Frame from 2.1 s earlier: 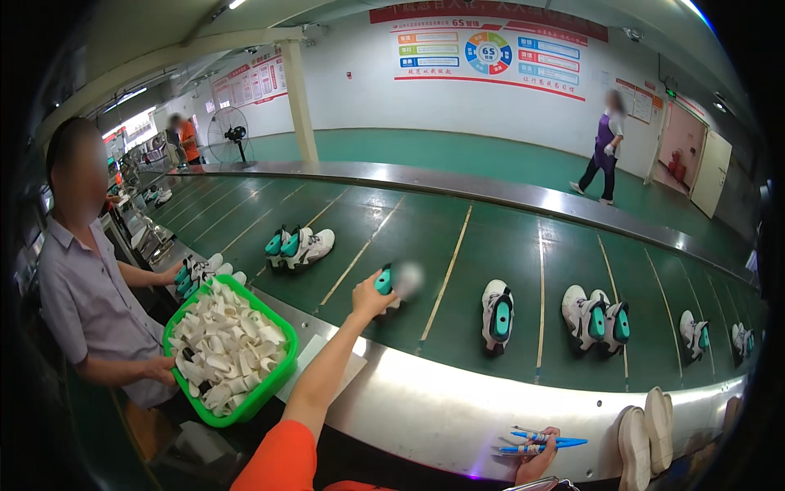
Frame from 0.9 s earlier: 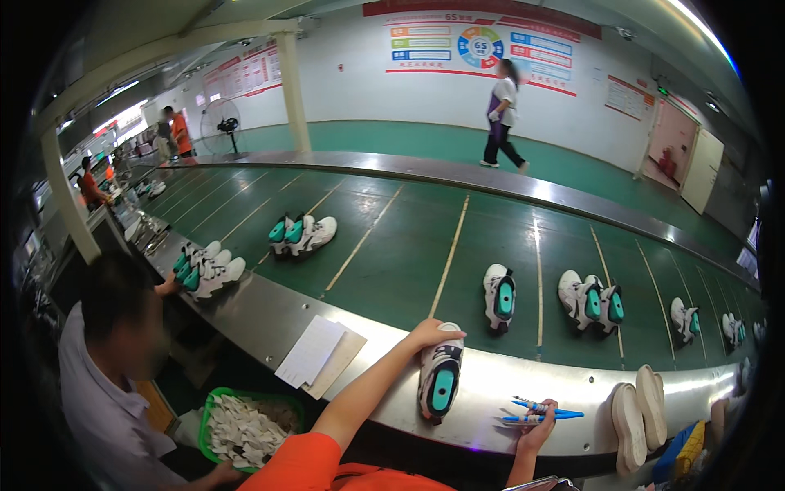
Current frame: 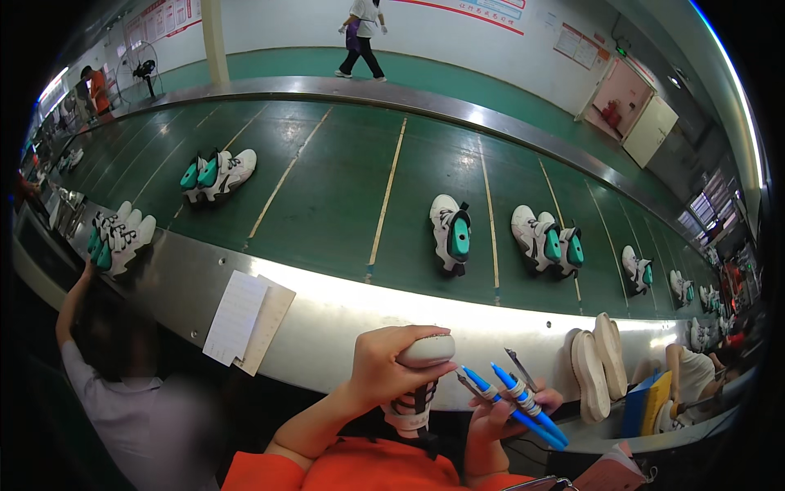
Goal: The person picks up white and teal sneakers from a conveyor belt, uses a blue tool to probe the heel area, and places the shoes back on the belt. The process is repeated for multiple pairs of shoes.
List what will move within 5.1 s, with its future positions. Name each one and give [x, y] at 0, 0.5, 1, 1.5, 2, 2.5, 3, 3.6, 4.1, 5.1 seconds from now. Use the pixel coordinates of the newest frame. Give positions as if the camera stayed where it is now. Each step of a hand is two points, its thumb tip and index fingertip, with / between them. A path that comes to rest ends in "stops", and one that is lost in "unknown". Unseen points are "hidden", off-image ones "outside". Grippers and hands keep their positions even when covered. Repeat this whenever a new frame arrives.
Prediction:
bundle of blue pens and metal probe: [515, 398] [495, 406] [517, 395] [497, 401] [476, 394] [501, 412] [462, 437] [454, 446] [446, 446] [474, 400]
white and teal sneaker: [415, 381] [400, 380] [385, 382] [377, 344] [373, 360] [389, 377] [328, 361] [309, 359] [295, 353] [355, 379]
left hand: [450, 366]/[444, 332] [438, 364]/[442, 332] [448, 373]/[450, 341] [402, 297]/[381, 280] [375, 427]/[384, 417] [381, 435]/[386, 370] [390, 430]/[392, 359] [385, 432]/[388, 359] [378, 424]/[380, 353] [356, 427]/[371, 443]
right hand: [500, 402]/[535, 389] [460, 408]/[513, 404] [494, 395]/[543, 384] [480, 396]/[504, 387] [489, 380]/[480, 380] [516, 407]/[497, 400] [480, 443]/[469, 424] [464, 456]/[462, 431] [448, 461]/[449, 433] [489, 391]/[479, 389]

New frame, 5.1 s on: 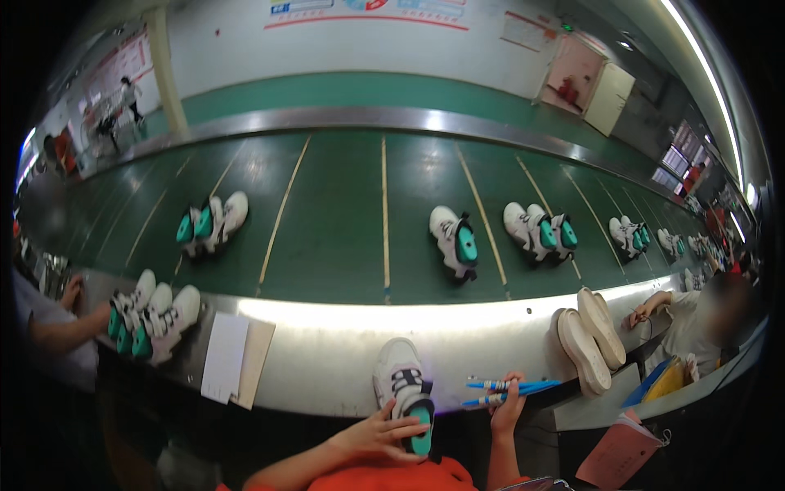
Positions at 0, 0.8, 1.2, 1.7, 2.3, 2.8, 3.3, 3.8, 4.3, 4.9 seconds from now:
bundle of blue pens and metal probe: [505, 389] [484, 362] [481, 361] [480, 362] [476, 362] [475, 362] [472, 362] [470, 362] [466, 363] [461, 362]
white and teal sneaker: [405, 395] [429, 241] stops
left hand: [403, 442]/[423, 452] [410, 319]/[402, 303] [412, 320]/[404, 305] [410, 320]/[402, 305] [407, 321]/[400, 304] [405, 321]/[399, 304] [403, 321]/[395, 304] [399, 321]/[392, 304] [402, 330]/[389, 304] [403, 341]/[385, 304]
right hand: [517, 378]/[508, 379] [500, 351]/[489, 352] [499, 350]/[487, 352] [497, 350]/[486, 351] [494, 350]/[482, 351] [491, 349]/[479, 352] [488, 350]/[476, 352] [485, 350]/[472, 352] [481, 350]/[469, 352] [476, 351]/[464, 353]

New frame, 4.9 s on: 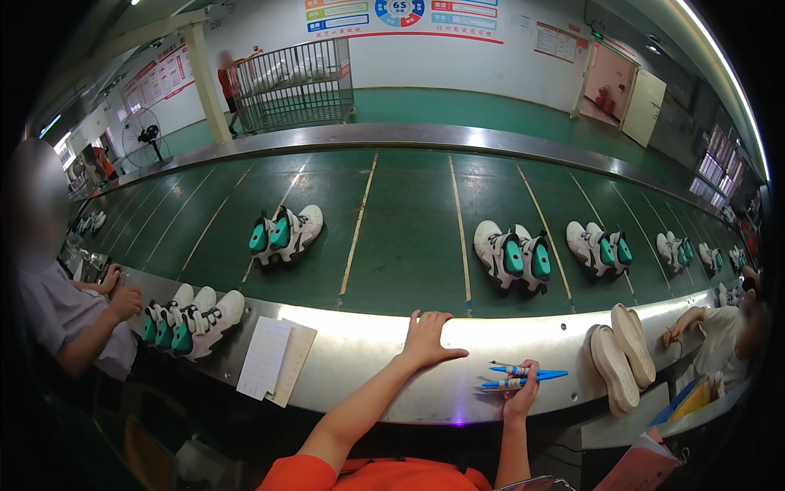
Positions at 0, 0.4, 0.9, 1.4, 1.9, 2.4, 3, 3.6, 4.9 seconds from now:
bundle of blue pens and metal probe: [521, 376] [520, 375] [521, 379] [513, 379] [511, 375] [502, 375] [501, 374] [519, 389] [487, 412]
white and teal sneaker: [297, 232] [297, 232] [297, 232] [301, 232] [315, 234] [384, 357] [396, 357] [388, 394] [365, 393]
left hand: [465, 353]/[449, 316] [450, 316]/[448, 308] [447, 456]/[475, 433] [306, 250]/[277, 256] [329, 251]/[304, 238] [378, 390]/[357, 362] [403, 312]/[394, 306] [434, 390]/[431, 362] [434, 389]/[435, 362]
right hand: [536, 364]/[525, 367] [535, 364]/[523, 365] [536, 367]/[526, 368] [532, 366]/[521, 367] [522, 363]/[514, 365] [510, 362]/[505, 365] [507, 361]/[502, 363] [520, 386]/[531, 376] [462, 410]/[511, 404]

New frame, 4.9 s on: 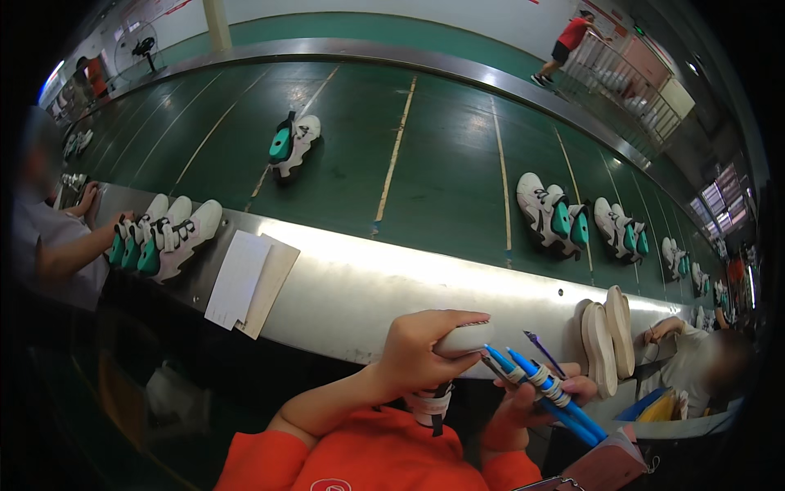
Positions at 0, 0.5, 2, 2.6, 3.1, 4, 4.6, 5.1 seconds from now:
bundle of blue pens and metal probe: [542, 387] [561, 385] [482, 374] [492, 428] [482, 423] [483, 388] [531, 345] [483, 333]
white and teal sneaker: [442, 372] [435, 375] [394, 337] [394, 360] [386, 358] [386, 324] [380, 335] [380, 278]
left hand: [474, 351]/[483, 317] [481, 355]/[488, 322] [388, 382]/[396, 390] [413, 408]/[428, 344] [413, 407]/[426, 345] [417, 374]/[418, 288] [403, 391]/[399, 323] [380, 357]/[391, 330]
right hand: [518, 384]/[565, 379] [546, 383]/[585, 368] [505, 359]/[485, 360] [515, 433]/[495, 411] [497, 431]/[482, 407] [450, 395]/[456, 365] [546, 341]/[534, 328] [496, 324]/[485, 324]

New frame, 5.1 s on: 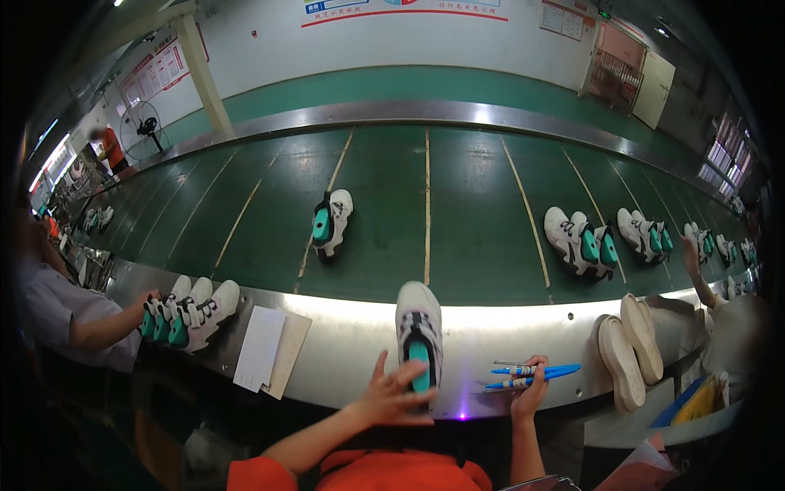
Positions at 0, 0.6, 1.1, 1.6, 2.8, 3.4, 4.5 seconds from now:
bundle of blue pens and metal probe: [530, 374] [525, 372] [521, 370] [521, 369] [492, 431] [474, 430] [511, 435]
white and teal sneaker: [420, 341] [406, 250] stops
white and teal sneaker: [331, 222] [331, 222] [346, 281] [400, 351] [408, 404] stops
left hand: [428, 417]/[437, 389] [340, 247]/[307, 224] [343, 304]/[328, 268] [377, 366]/[365, 334] [435, 389]/[429, 362] stops
right hand: [541, 363]/[530, 365] [543, 361]/[530, 362] [540, 358]/[525, 359] [537, 356]/[522, 357] [470, 439]/[518, 424] [441, 433]/[490, 430] [494, 433]/[538, 423]

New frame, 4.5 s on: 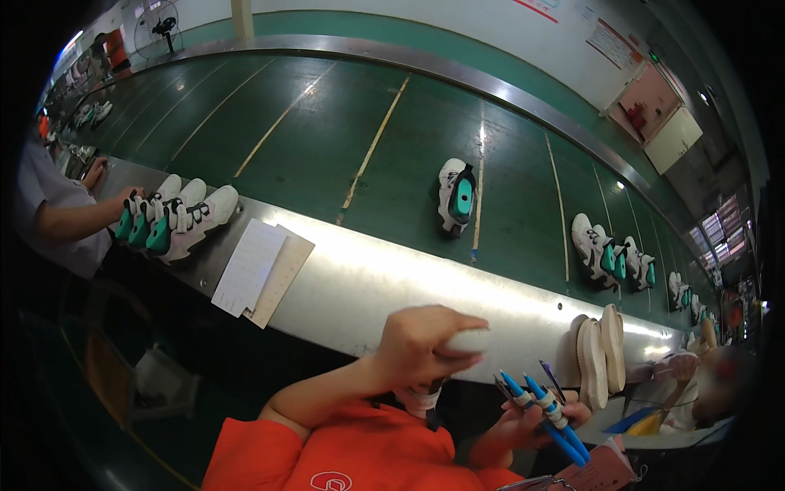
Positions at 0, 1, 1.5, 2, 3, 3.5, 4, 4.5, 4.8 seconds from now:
bundle of blue pens and metal probe: [542, 411] [487, 377] [526, 406] [511, 412] [515, 412] [519, 427] [551, 380] [501, 354] [496, 343]
white and teal sneaker: [435, 368] [397, 338] [432, 351] [441, 346] [444, 340] [448, 335] [440, 340] [422, 311] [448, 215]
left hand: [474, 351]/[478, 321] [388, 385]/[406, 416] [432, 401]/[451, 335] [444, 402]/[463, 332] [452, 401]/[476, 329] [454, 387]/[472, 313] [443, 392]/[463, 327] [400, 379]/[422, 372] [449, 271]/[454, 233]
right hand: [533, 407]/[563, 403] [477, 371]/[491, 364] [542, 413]/[530, 393] [518, 419]/[509, 397] [520, 427]/[518, 404] [480, 440]/[491, 406] [556, 383]/[551, 366] [515, 343]/[506, 343] [510, 333]/[501, 333]

